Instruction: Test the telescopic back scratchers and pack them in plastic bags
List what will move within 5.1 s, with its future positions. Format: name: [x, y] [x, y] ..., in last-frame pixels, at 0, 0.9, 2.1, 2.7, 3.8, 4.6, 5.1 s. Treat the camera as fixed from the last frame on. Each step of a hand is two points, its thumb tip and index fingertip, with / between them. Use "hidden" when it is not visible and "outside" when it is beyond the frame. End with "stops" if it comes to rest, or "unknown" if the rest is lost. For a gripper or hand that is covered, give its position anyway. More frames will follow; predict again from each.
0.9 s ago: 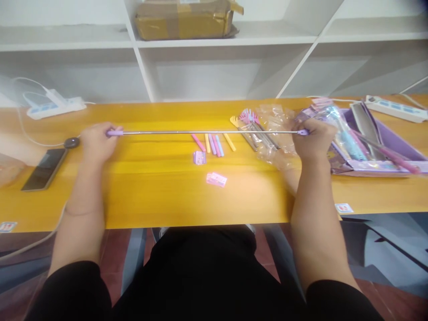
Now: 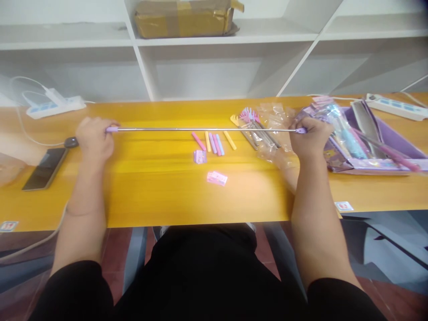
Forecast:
purple telescopic back scratcher: [206, 130] [201, 130] [203, 137] [195, 154] [198, 167] [200, 163] [199, 148]
left hand: [112, 126]/[118, 127] [110, 129]/[113, 131] [136, 140]/[139, 141] [160, 152]/[162, 156] [180, 169]/[181, 173] [180, 170]/[177, 175] [180, 168]/[178, 170]
right hand: [292, 123]/[299, 135] [290, 124]/[297, 135] [265, 137]/[268, 140] [227, 155]/[228, 159] [213, 165]/[210, 167] [214, 167]/[211, 162] [254, 130]/[250, 129]

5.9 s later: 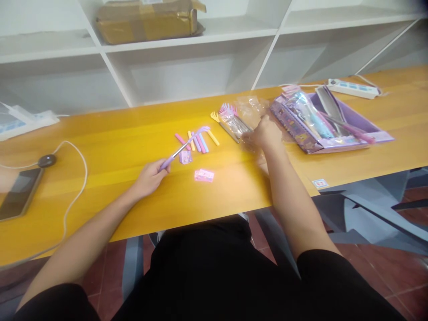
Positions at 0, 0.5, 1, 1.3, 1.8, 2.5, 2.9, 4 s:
purple telescopic back scratcher: [182, 148] [181, 145] [181, 140] [170, 140] [193, 147] [192, 148] [194, 156] [188, 175]
clear plastic bag: [249, 120] [232, 125] [322, 87] [231, 99] [184, 172] [176, 178] [176, 183] [147, 158]
left hand: [168, 170]/[166, 173] [172, 165]/[174, 165] [173, 166]/[179, 156] [174, 168]/[179, 158] [187, 191]/[190, 186] [183, 177]/[185, 186] [190, 185]/[190, 193] [148, 148]/[148, 162]
right hand: [243, 135]/[261, 120] [254, 115]/[252, 112] [240, 127]/[282, 88] [219, 163]/[211, 132] [200, 185]/[179, 172] [203, 148]/[212, 120] [195, 148]/[192, 146] [187, 176]/[182, 183]

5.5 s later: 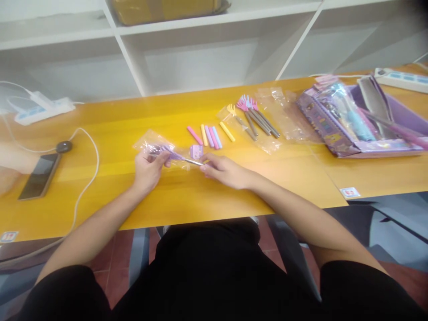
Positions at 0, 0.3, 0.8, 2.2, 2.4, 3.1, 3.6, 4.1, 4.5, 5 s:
purple telescopic back scratcher: [188, 160] [194, 165] [174, 153] [161, 151] [162, 149] [169, 150] [170, 151] [173, 151] [177, 154] [177, 154]
clear plastic bag: [161, 152] [168, 155] [148, 144] [155, 147] [156, 146] [166, 149] [167, 148] [170, 150] [175, 153] [175, 154]
left hand: [172, 152]/[169, 156] [183, 161]/[179, 164] [166, 146]/[166, 149] [186, 165]/[186, 171] [194, 173]/[192, 175] [193, 171]/[193, 177] stops
right hand: [199, 168]/[199, 166] [197, 171]/[193, 160] [199, 167]/[199, 165] [196, 177]/[204, 178] [195, 179]/[203, 176] [196, 183]/[198, 173] [194, 183]/[191, 171] [196, 183]/[201, 181] [199, 190]/[199, 187] [202, 189]/[203, 190]

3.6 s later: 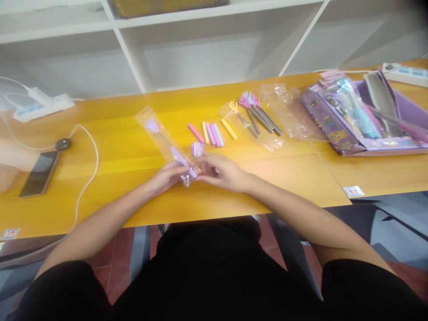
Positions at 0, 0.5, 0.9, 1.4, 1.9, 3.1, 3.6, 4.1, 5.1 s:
purple telescopic back scratcher: [171, 148] [173, 149] [178, 151] [178, 151] [181, 156] [170, 150] [173, 150] [172, 148] [171, 156]
clear plastic bag: [167, 145] [170, 147] [175, 150] [176, 151] [181, 159] [165, 147] [167, 146] [166, 143] [164, 147]
left hand: [192, 167]/[193, 172] [191, 167]/[194, 171] [190, 167]/[194, 173] [191, 167]/[194, 174] [190, 168]/[194, 177] [198, 177]/[195, 183] [201, 187]/[194, 187] [203, 183]/[195, 185] [201, 191]/[201, 190]
right hand: [195, 180]/[191, 169] [197, 181]/[202, 179] [200, 188]/[200, 185] [203, 187]/[203, 188] [205, 189]/[205, 192] [199, 183]/[204, 182] [199, 181]/[205, 181] [197, 180]/[204, 180] [196, 186]/[202, 191]

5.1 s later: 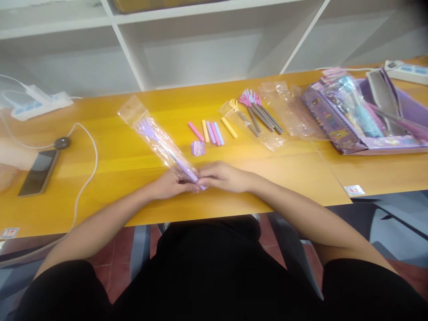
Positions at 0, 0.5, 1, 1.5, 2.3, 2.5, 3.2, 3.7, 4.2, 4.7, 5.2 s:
purple telescopic back scratcher: [171, 155] [165, 157] [170, 154] [171, 158] [190, 187] [188, 192] [188, 200] [192, 210] [194, 211] [196, 213] [196, 216]
clear plastic bag: [163, 146] [156, 147] [164, 148] [164, 147] [188, 182] [187, 187] [188, 196] [192, 207] [194, 208] stops
pink label card: hidden hidden hidden hidden [217, 168] [217, 167] [218, 164] [208, 163] [197, 170] [197, 166] [207, 152]
left hand: [201, 190]/[201, 189] [200, 189]/[200, 190] [201, 186]/[201, 186] [201, 195]/[201, 196] [171, 142]/[164, 139] [173, 144]/[167, 141] [182, 154]/[179, 148] [191, 167]/[190, 158] [192, 170]/[192, 158] [193, 173]/[195, 154] [193, 173]/[194, 158]
right hand: [196, 185]/[202, 191] [196, 184]/[207, 190] [197, 182]/[201, 187] [199, 190]/[203, 197] [211, 219]/[219, 217] [205, 180]/[217, 179] [222, 170]/[228, 163] [210, 166]/[212, 166] [203, 170]/[204, 173] [202, 167]/[199, 166] [208, 155]/[216, 158]

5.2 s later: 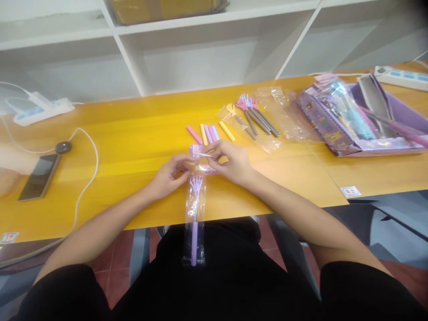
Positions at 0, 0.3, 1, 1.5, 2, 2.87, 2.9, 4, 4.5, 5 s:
pink label card: [205, 155] [201, 150] [202, 147] [201, 146] [198, 151] [195, 158] [195, 158] [194, 165] stops
left hand: [193, 176]/[194, 161] [191, 176]/[199, 161] [187, 170]/[195, 155] [182, 169]/[194, 154] [178, 168]/[194, 151] [177, 167]/[196, 151] [178, 167]/[196, 151] [179, 171]/[194, 148] [179, 170]/[193, 147] [180, 170]/[192, 145]
right hand: [207, 158]/[214, 161] [206, 153]/[210, 155] [204, 153]/[204, 151] [206, 151]/[205, 146] [203, 156]/[204, 149] [204, 157]/[195, 155] [204, 157]/[195, 155] [203, 169]/[186, 161] [203, 167]/[186, 156] [200, 177]/[186, 170]

